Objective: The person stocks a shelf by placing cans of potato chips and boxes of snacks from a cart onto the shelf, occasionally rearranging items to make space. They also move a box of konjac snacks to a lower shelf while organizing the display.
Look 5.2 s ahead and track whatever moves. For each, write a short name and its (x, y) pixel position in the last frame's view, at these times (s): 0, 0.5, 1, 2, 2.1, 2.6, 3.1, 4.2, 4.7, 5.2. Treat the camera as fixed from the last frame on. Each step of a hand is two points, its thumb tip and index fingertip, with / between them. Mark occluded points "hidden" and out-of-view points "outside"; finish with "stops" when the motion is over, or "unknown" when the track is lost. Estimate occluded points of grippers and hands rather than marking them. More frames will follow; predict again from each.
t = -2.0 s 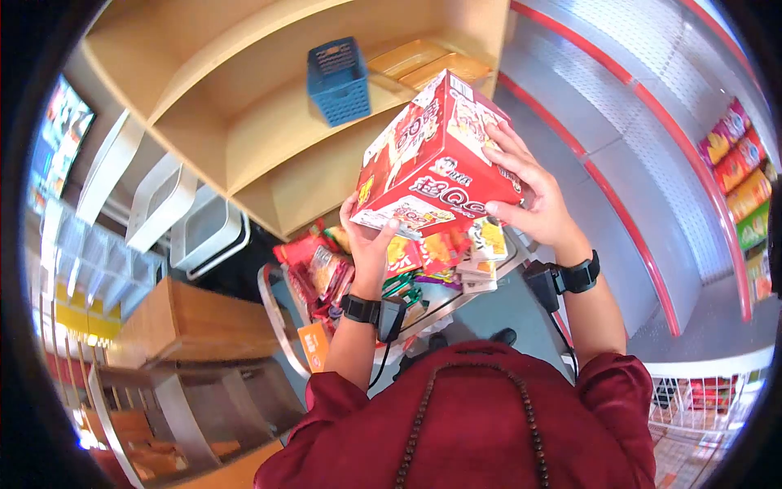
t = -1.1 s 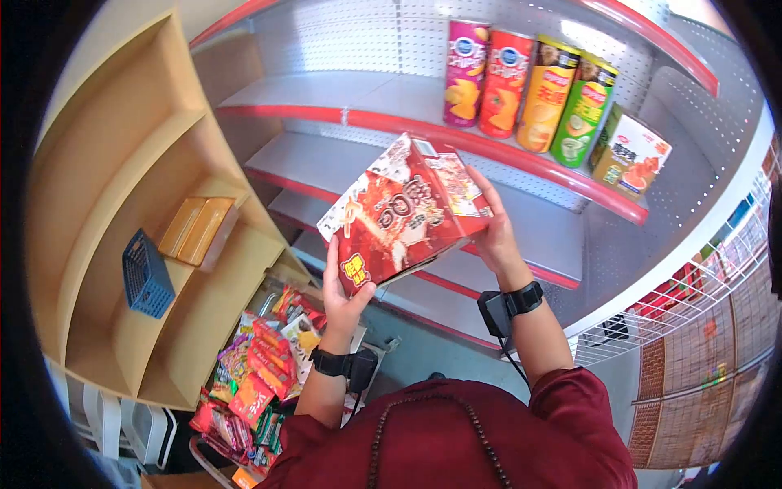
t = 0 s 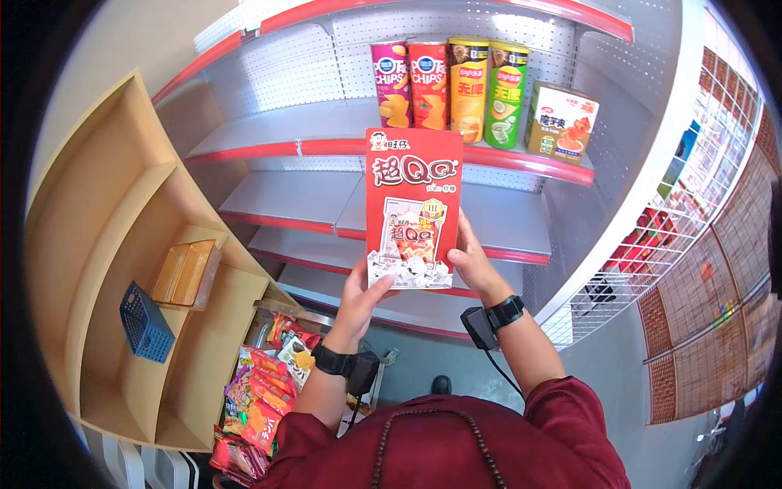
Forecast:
red QQ candy box: (413, 208) (439, 230) (433, 246) (408, 239) (400, 240) (393, 232) (413, 221) (374, 209) (391, 219) (397, 219)
left hand: (389, 274)/(383, 249) (400, 308)/(390, 270) (388, 331)/(379, 283) (385, 308)/(352, 255) (383, 302)/(345, 250) (390, 300)/(352, 259) (396, 303)/(361, 249) (351, 262)/(362, 253) (338, 259)/(349, 251) (346, 270)/(341, 239)
right hand: (444, 256)/(450, 199) (472, 281)/(472, 230) (471, 307)/(469, 239) (478, 244)/(424, 243) (468, 242)/(413, 245) (463, 241)/(411, 241) (494, 243)/(441, 234) (394, 302)/(440, 219) (404, 277)/(445, 211) (428, 255)/(456, 210)

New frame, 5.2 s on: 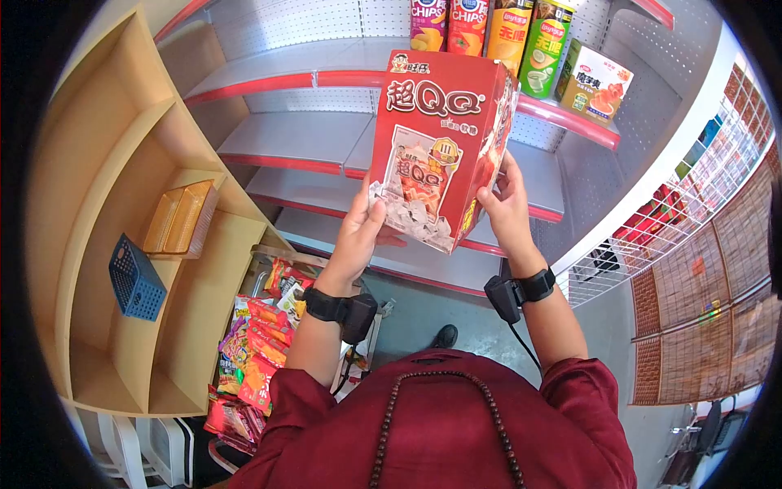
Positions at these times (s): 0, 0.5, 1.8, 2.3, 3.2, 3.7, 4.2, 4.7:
red QQ candy box: (440, 147) (479, 146) (444, 145) (451, 139) (413, 140) (411, 150) (415, 152) (397, 154)
left hand: (380, 199)/(372, 166) (398, 210)/(407, 198) (410, 213)/(409, 189) (416, 213)/(407, 202) (428, 190)/(358, 139) (421, 208)/(367, 153) (423, 210)/(375, 156) (375, 194)/(379, 169)
right hand: (475, 187)/(499, 147) (495, 184)/(467, 172) (473, 174)/(429, 176) (499, 164)/(451, 159) (414, 190)/(478, 117) (432, 191)/(463, 102) (435, 192)/(463, 104) (447, 189)/(444, 137)

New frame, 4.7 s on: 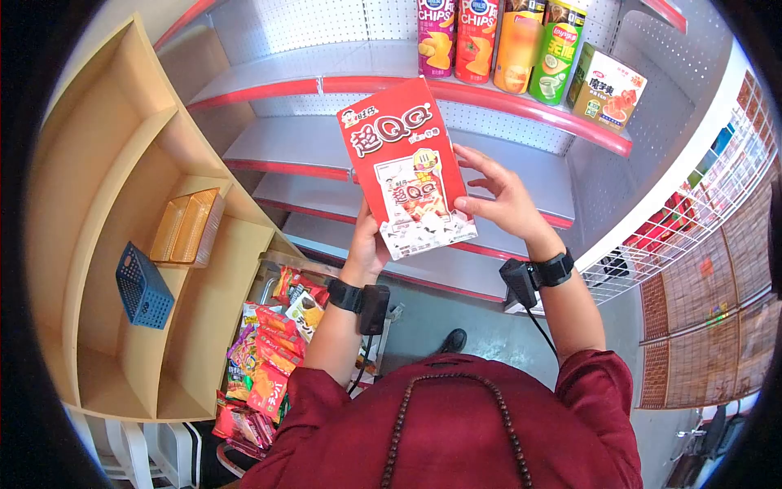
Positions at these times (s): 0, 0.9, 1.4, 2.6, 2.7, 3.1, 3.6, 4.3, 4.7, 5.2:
red QQ candy box: (407, 167) (403, 167) (414, 172) (428, 145) (433, 146) (436, 148) (437, 167) (433, 178) (429, 165) (445, 154)
left hand: (385, 208)/(388, 181) (364, 201)/(388, 184) unknown
right hand: (459, 205)/(456, 150) (468, 222)/(460, 166) (480, 196)/(465, 174) (475, 201)/(483, 149) (479, 201)/(477, 155) (483, 214)/(492, 151) (511, 178)/(448, 173) (502, 183)/(436, 177) (503, 193)/(445, 183) (520, 201)/(467, 180)

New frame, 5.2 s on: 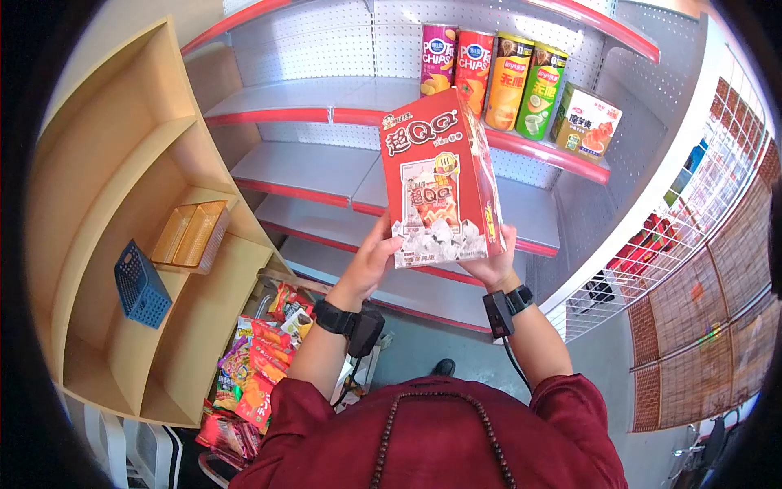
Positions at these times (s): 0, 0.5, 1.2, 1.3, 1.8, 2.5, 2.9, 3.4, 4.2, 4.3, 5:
red QQ candy box: (440, 180) (405, 196) (404, 187) (405, 174) (338, 74) (379, 63) (386, 66) stops
left hand: (399, 238)/(402, 206) (380, 246)/(373, 212) (390, 257)/(390, 209) (392, 234)/(387, 191) (339, 103)/(318, 89) (367, 75)/(362, 60) (375, 79)/(375, 66) (377, 83)/(379, 65) (325, 137)/(326, 136) (329, 198)/(328, 196) (286, 431)/(284, 433)
right hand: (503, 221)/(457, 204) (459, 231)/(453, 199) (442, 259)/(460, 174) (442, 244)/(455, 164) (457, 183)/(455, 140) (457, 154)/(460, 124) (456, 153)/(460, 124) (456, 151)/(459, 123) (444, 177)/(437, 160) (432, 199)/(423, 187) (360, 334)/(351, 331)

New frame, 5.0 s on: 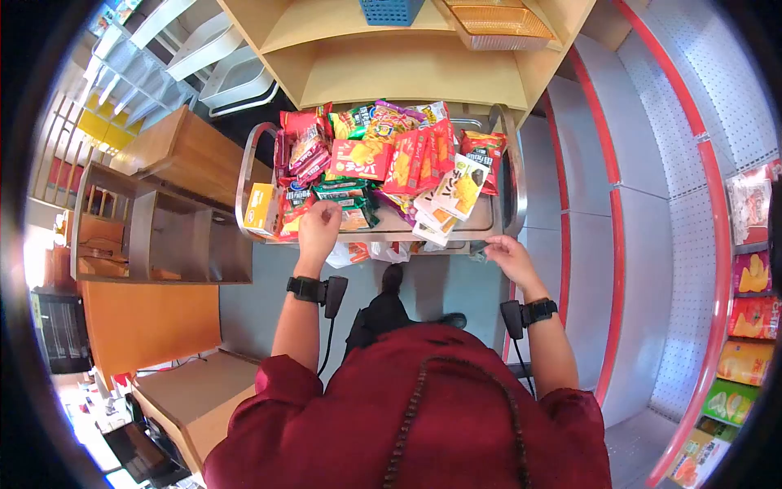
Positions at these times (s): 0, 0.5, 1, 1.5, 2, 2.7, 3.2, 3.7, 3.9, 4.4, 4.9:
white and yellow cracker box: (461, 187) (462, 182) (405, 146) (346, 139) (382, 131) (387, 136) (384, 152) (407, 148) (444, 176) (403, 142) (406, 144)
left hand: (338, 210)/(335, 208) (319, 162)/(318, 161) (394, 141)/(393, 117) (330, 132)/(334, 122) (364, 120)/(368, 111) (370, 121)/(373, 112) (372, 138)/(374, 140) (396, 124)/(402, 116) (434, 184)/(450, 146) (395, 149)/(392, 132) (391, 156)/(398, 133)
right hand: (487, 252)/(486, 240) (469, 200)/(470, 203) (431, 180)/(436, 170) (439, 203)/(446, 209) (448, 205)/(455, 220) (441, 205)/(442, 212) (442, 211)/(447, 221) (463, 180)/(471, 175) (456, 173)/(466, 166) (490, 231)/(487, 231) (616, 319)/(642, 342)

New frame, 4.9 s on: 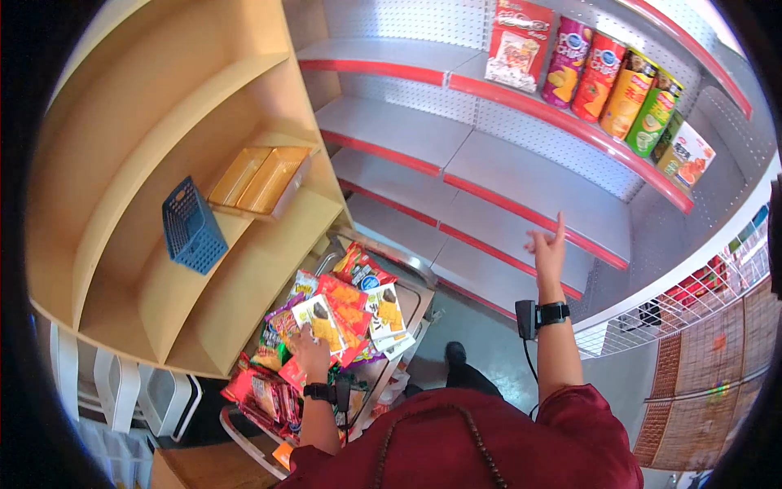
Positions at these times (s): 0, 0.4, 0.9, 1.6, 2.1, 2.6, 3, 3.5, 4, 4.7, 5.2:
olive and white konjac snack box: (684, 153) (684, 153) (684, 153) (712, 168) (634, 228) (626, 226) stops
left hand: (321, 340)/(305, 324) (323, 318)/(309, 307) (468, 206)/(461, 192) (532, 193)/(532, 181) (567, 217)/(567, 207) (527, 221)/(528, 212) (529, 220)/(529, 211) (504, 215)/(504, 206) (492, 190)/(488, 179) (507, 42)/(502, 35) (507, 39)/(487, 16)
right hand: (537, 230)/(565, 211) (555, 235)/(571, 223) (679, 206)/(688, 203) (711, 195)/(712, 180) (633, 240)/(647, 231) (630, 238)/(636, 220) (630, 242)/(632, 228) (628, 250)/(629, 240) (629, 257)/(629, 244) (627, 273)/(644, 263) (637, 227)/(647, 222)

